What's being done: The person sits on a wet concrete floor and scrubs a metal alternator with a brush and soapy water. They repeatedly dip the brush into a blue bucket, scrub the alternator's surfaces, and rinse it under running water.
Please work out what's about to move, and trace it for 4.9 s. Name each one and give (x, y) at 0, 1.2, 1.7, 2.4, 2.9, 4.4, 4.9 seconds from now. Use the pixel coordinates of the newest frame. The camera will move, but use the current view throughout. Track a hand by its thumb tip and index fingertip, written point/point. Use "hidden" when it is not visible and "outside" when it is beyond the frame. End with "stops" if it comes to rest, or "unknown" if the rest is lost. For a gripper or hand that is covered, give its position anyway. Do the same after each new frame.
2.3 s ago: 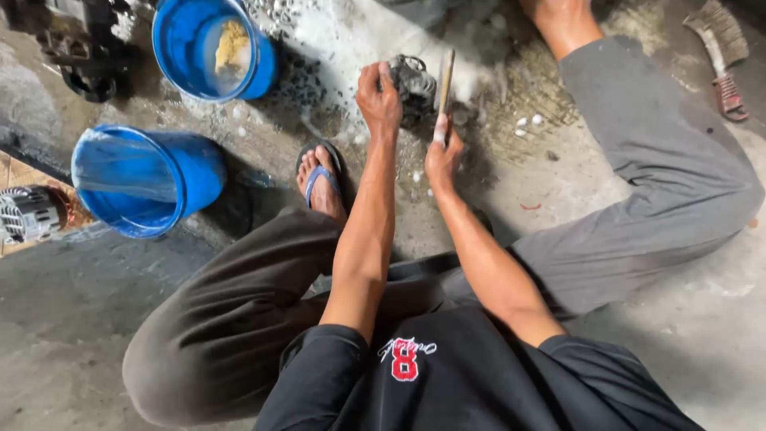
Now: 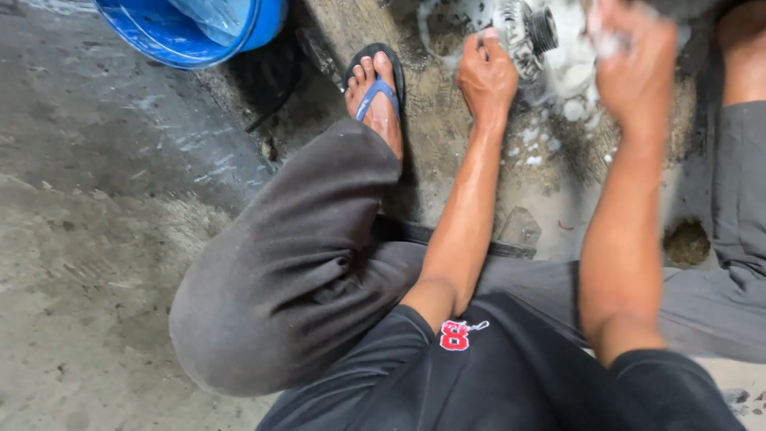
metal alternator with pulley: (523, 38) (527, 37) (528, 38) (516, 41) (504, 46) (513, 39) (516, 41)
wooden-handled scrub brush: hidden (559, 99) (557, 100) (535, 96) (522, 33) (522, 70) (519, 85)
left hand: (488, 35)/(495, 42) (491, 36)/(489, 21) (488, 38)/(495, 29) (464, 30)/(485, 37) (481, 49)/(499, 51) (483, 39)/(491, 42) (482, 28)/(485, 33)

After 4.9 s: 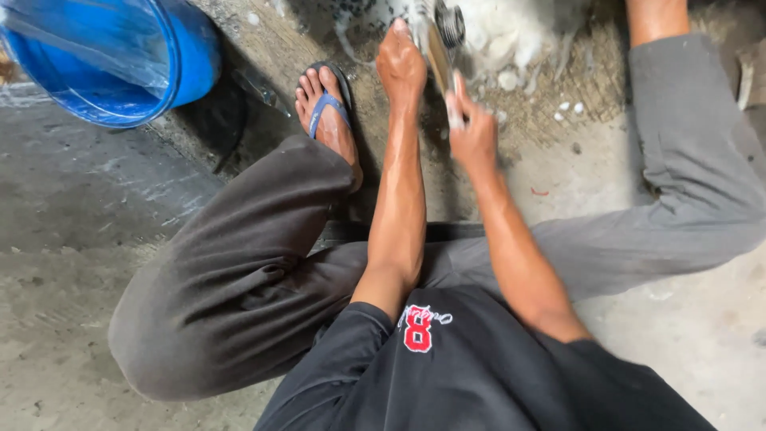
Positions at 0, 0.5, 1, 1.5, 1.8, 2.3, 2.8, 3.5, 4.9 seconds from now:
metal alternator with pulley: (431, 28) (430, 30) (429, 34) (423, 28) (412, 36) (419, 22) stops
wooden-handled scrub brush: (440, 65) (420, 31) (427, 72) (433, 66) (439, 75) (425, 46) (424, 66) (429, 79) (426, 66)
left hand: (394, 24)/(403, 29) (385, 19)/(402, 43) (383, 20)/(402, 43) (376, 19)/(389, 45) (372, 20)/(382, 41) (370, 9)/(394, 41) (364, 6)/(396, 42) (365, 0)/(390, 29) outside/(397, 28)
right hand: (448, 98)/(452, 76) (431, 58)/(431, 38) (442, 97)/(445, 70) (443, 104)/(448, 83) (438, 101)/(451, 80) (431, 84)/(443, 64) (427, 91)/(440, 71) (426, 93)/(438, 76) (430, 91)/(442, 69)

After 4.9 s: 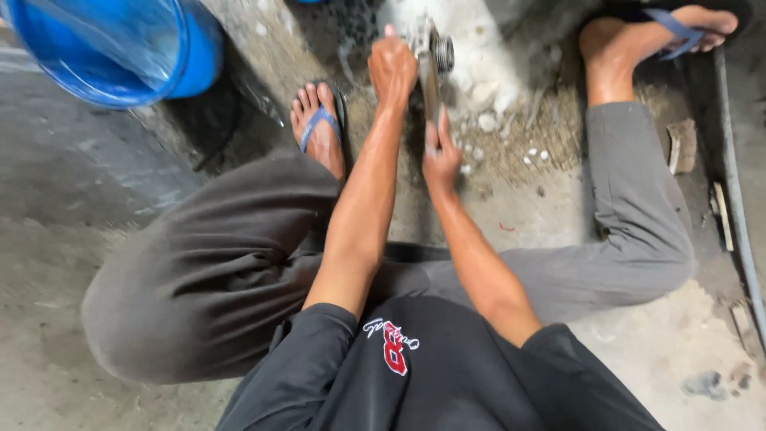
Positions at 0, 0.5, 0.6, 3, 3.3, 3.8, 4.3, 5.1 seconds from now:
metal alternator with pulley: (427, 55) (429, 45) (433, 44) (414, 48) (410, 41) (418, 51) (432, 51) (435, 62)
wooden-handled scrub brush: (430, 91) (424, 68) (419, 44) outside (433, 78) (416, 72) (414, 51) (444, 96)
left hand: (388, 23)/(408, 53) (390, 23)/(407, 56) (390, 23)/(404, 57) (359, 30)/(398, 70) (366, 36)/(390, 69) (369, 43)/(388, 74) (389, 51)/(406, 85) (395, 70)/(414, 68)
right hand: (431, 115)/(444, 96) (436, 103)/(438, 84) (428, 72)/(429, 54) (436, 11)/outside (450, 119)/(455, 93) (427, 101)/(431, 76) (432, 92)/(438, 68) (452, 121)/(461, 102)

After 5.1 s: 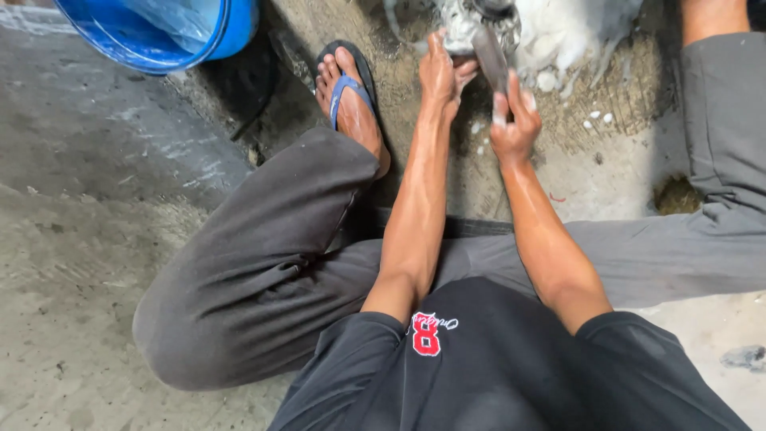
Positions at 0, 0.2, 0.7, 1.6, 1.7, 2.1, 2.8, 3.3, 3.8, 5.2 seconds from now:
metal alternator with pulley: (481, 24) (497, 38) (482, 32) (481, 30) (486, 29) (481, 30) (485, 30) (510, 29) (506, 16) (510, 6)
wooden-handled scrub brush: (492, 63) (475, 52) (503, 69) (491, 67) (486, 61) (466, 61) (537, 48) (517, 55) (496, 80) (509, 42)
left hand: (436, 34)/(456, 31) (444, 37)/(466, 55) (433, 37)/(450, 32) (443, 36)/(451, 42) (443, 38)/(459, 47) (446, 41)/(455, 49) (464, 39)/(464, 27) (501, 29)/(509, 19) (491, 29)/(507, 22) (491, 26)/(507, 22)
right hand: (500, 93)/(510, 71) (491, 84)/(497, 62) (510, 85)/(513, 66) (508, 85)/(506, 67) (504, 86)/(502, 64) (500, 80)/(495, 60) (536, 79)/(545, 62) (508, 87)/(510, 77) (493, 101)/(497, 92) (498, 82)/(499, 75)

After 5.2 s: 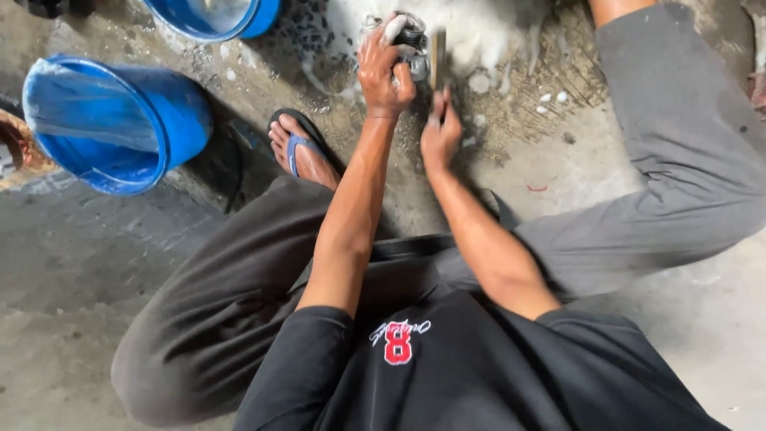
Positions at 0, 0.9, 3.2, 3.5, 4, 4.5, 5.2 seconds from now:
metal alternator with pulley: (407, 50) (409, 59) (391, 39) (392, 57) (389, 63) (393, 61) (390, 69)
wooden-handled scrub brush: (438, 67) (439, 93) hidden (477, 69) (436, 72) (435, 57) (420, 83)
left hand: (396, 73)/(411, 64) (400, 77)/(412, 66) (379, 39)/(350, 15) (370, 43)/(370, 13) (396, 69)/(384, 64) (398, 74)/(388, 66) (399, 72)/(392, 63)
right hand: (438, 106)/(442, 97) (440, 124)/(448, 115) unknown

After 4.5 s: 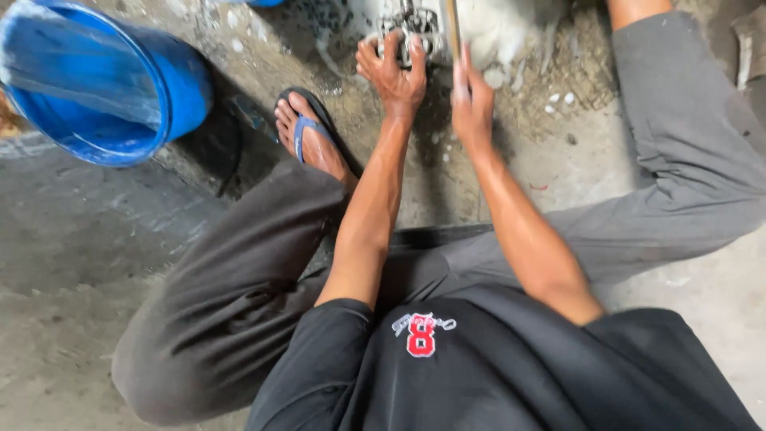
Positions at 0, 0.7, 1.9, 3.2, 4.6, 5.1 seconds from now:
metal alternator with pulley: (410, 32) (406, 40) (411, 41) (430, 38) (447, 21) hidden
wooden-handled scrub brush: (454, 31) (440, 55) (447, 24) (456, 18) hidden hidden
left hand: (415, 46)/(404, 38) (415, 44)/(408, 35) (408, 33)/(400, 27) (432, 11)/(427, 8) (451, 0)/(418, 15) (445, 18)/(432, 32)
right hand: (461, 69)/(465, 46) (447, 98)/(454, 66) (452, 48)/(457, 26) (460, 45)/(458, 29) outside unknown

